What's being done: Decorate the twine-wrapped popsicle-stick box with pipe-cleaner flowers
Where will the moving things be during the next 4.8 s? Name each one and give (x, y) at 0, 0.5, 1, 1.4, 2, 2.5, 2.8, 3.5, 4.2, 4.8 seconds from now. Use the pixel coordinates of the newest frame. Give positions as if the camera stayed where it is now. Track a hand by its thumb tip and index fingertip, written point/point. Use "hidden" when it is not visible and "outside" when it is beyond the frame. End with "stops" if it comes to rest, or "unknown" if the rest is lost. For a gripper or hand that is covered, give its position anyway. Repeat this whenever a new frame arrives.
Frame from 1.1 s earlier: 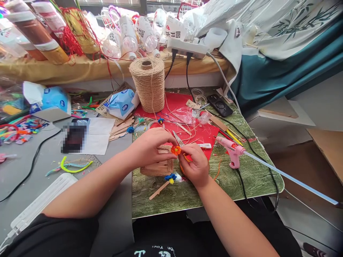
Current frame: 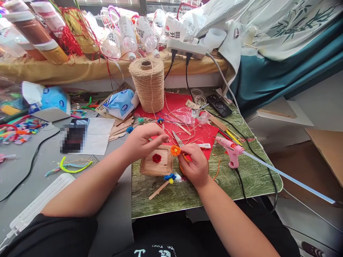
orange pipe-cleaner flower: (175, 151) (176, 152) (176, 152) (172, 148) (171, 148) (169, 149) (169, 150) (169, 149) (138, 195) (130, 204)
left hand: (168, 139)/(167, 143) (175, 156)/(176, 153) (176, 156)/(177, 153) (171, 153)/(174, 140) (168, 147)/(170, 140) (150, 121)/(151, 125) (161, 139)/(160, 140) (136, 170)/(160, 141) (141, 149)/(146, 141) (125, 208)/(135, 202)
right hand: (180, 154)/(178, 151) (180, 155)/(177, 151) (180, 155)/(177, 151) (177, 152)/(174, 148) (177, 151)/(171, 150) (177, 153)/(171, 151) (177, 152)/(172, 151) (177, 152)/(173, 152) (161, 204)/(145, 204) (150, 205)/(138, 209)

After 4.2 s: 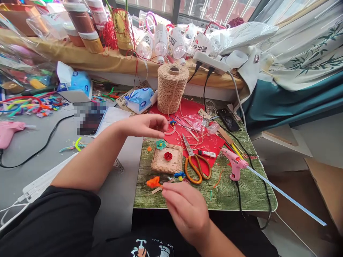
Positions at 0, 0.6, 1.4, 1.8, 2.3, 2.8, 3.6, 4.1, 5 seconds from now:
orange pipe-cleaner flower: (154, 183) (147, 189) (185, 148) (181, 150) (185, 148) (185, 148) (183, 147) (185, 147) (187, 145)
left hand: (162, 143)/(165, 137) (146, 190)/(154, 187) (175, 135)/(175, 137) (183, 148)/(182, 147) (185, 148)/(179, 147) (185, 149)/(179, 148) (187, 149)/(179, 147) (187, 146)/(178, 146) (185, 136)/(179, 137)
right hand: (172, 196)/(162, 192) (161, 195)/(153, 195) (191, 163)/(188, 155) (190, 157)/(185, 150) (194, 156)/(190, 151) (191, 161)/(184, 152) stops

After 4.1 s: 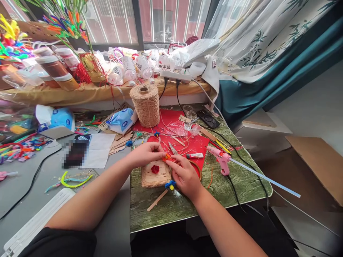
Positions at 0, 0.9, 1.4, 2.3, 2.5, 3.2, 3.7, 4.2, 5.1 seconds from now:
orange pipe-cleaner flower: (167, 156) (170, 154) (170, 154) (167, 151) (165, 150) (151, 135) (151, 138) (154, 140) (159, 144)
orange-handled scissors: (177, 155) (177, 155) (177, 155) (177, 155) (177, 155) (180, 161) (196, 158) (178, 155) (172, 162)
left hand: (168, 155)/(162, 157) (164, 147)/(161, 148) (161, 141)/(161, 143) (161, 147)/(162, 145) (163, 151)/(163, 148) (150, 137)/(148, 136) (151, 138)/(148, 136) (152, 142)/(150, 140) (155, 144)/(158, 142)
right hand: (175, 169)/(165, 160) (176, 168)/(167, 162) (173, 166)/(170, 161) (172, 160)/(171, 160) (172, 158)/(168, 159) (190, 178)/(186, 168) (195, 180)/(196, 167) (180, 168)/(176, 164) (172, 174)/(170, 171)

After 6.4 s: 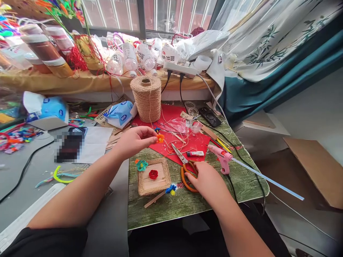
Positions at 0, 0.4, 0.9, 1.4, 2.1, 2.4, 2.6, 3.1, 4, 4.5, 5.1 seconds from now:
orange pipe-cleaner flower: (160, 138) (166, 156) (165, 160) stops
pink glue gun with long glue stick: (223, 156) (223, 156) (223, 156) (223, 156) (223, 156) (223, 156) (223, 156) (223, 156) (225, 155) (216, 166) (198, 167)
left hand: (159, 139)/(157, 138) (164, 157)/(162, 157) (165, 157)/(161, 159) (164, 160)/(163, 159) (163, 164)/(163, 161) (162, 164)/(163, 161) (161, 165)/(162, 162) (161, 164)/(162, 161) (163, 160)/(167, 160) (163, 160)/(162, 161) (166, 161)/(163, 160)
right hand: (189, 171)/(191, 168) (174, 162)/(169, 155) (168, 164)/(166, 158) (166, 165)/(166, 161) (166, 165)/(169, 158) (165, 164)/(167, 161) (166, 164)/(166, 161) (167, 164)/(167, 161) (219, 163)/(222, 156) (206, 174)/(199, 162) (190, 174)/(184, 164)

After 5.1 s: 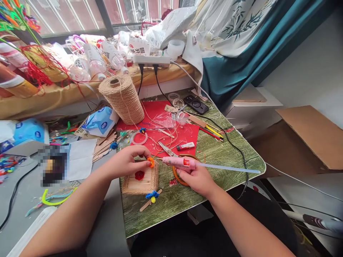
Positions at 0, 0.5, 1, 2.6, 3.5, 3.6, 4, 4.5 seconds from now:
orange pipe-cleaner flower: (151, 163) (159, 164) hidden (154, 164) (148, 163) (148, 163) (148, 165) (150, 169)
pink glue gun with long glue stick: (182, 163) (191, 158) (192, 156) hidden (187, 167) (185, 166) (183, 162) (184, 162)
left hand: (150, 163)/(148, 162) (157, 165)/(153, 163) (157, 167)/(153, 163) (151, 166)/(149, 162) (147, 165)/(146, 162) (147, 165)/(147, 163) (147, 163)/(149, 164) (147, 166)/(149, 167)
right hand: (177, 171)/(170, 162) (183, 165)/(178, 158) (185, 164)/(182, 162) unknown

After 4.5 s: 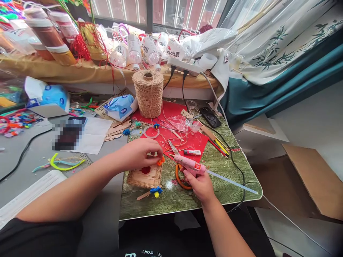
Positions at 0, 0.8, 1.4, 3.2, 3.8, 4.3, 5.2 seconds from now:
pink glue gun with long glue stick: (192, 165) (186, 167) (185, 170) (204, 168) (226, 155) (220, 154) (217, 153)
right hand: (183, 170)/(180, 164) (177, 172)/(173, 169) (176, 171)/(175, 173) (191, 170)/(188, 167) (218, 156)/(216, 151) (216, 165)/(225, 157) (166, 180)/(160, 164)

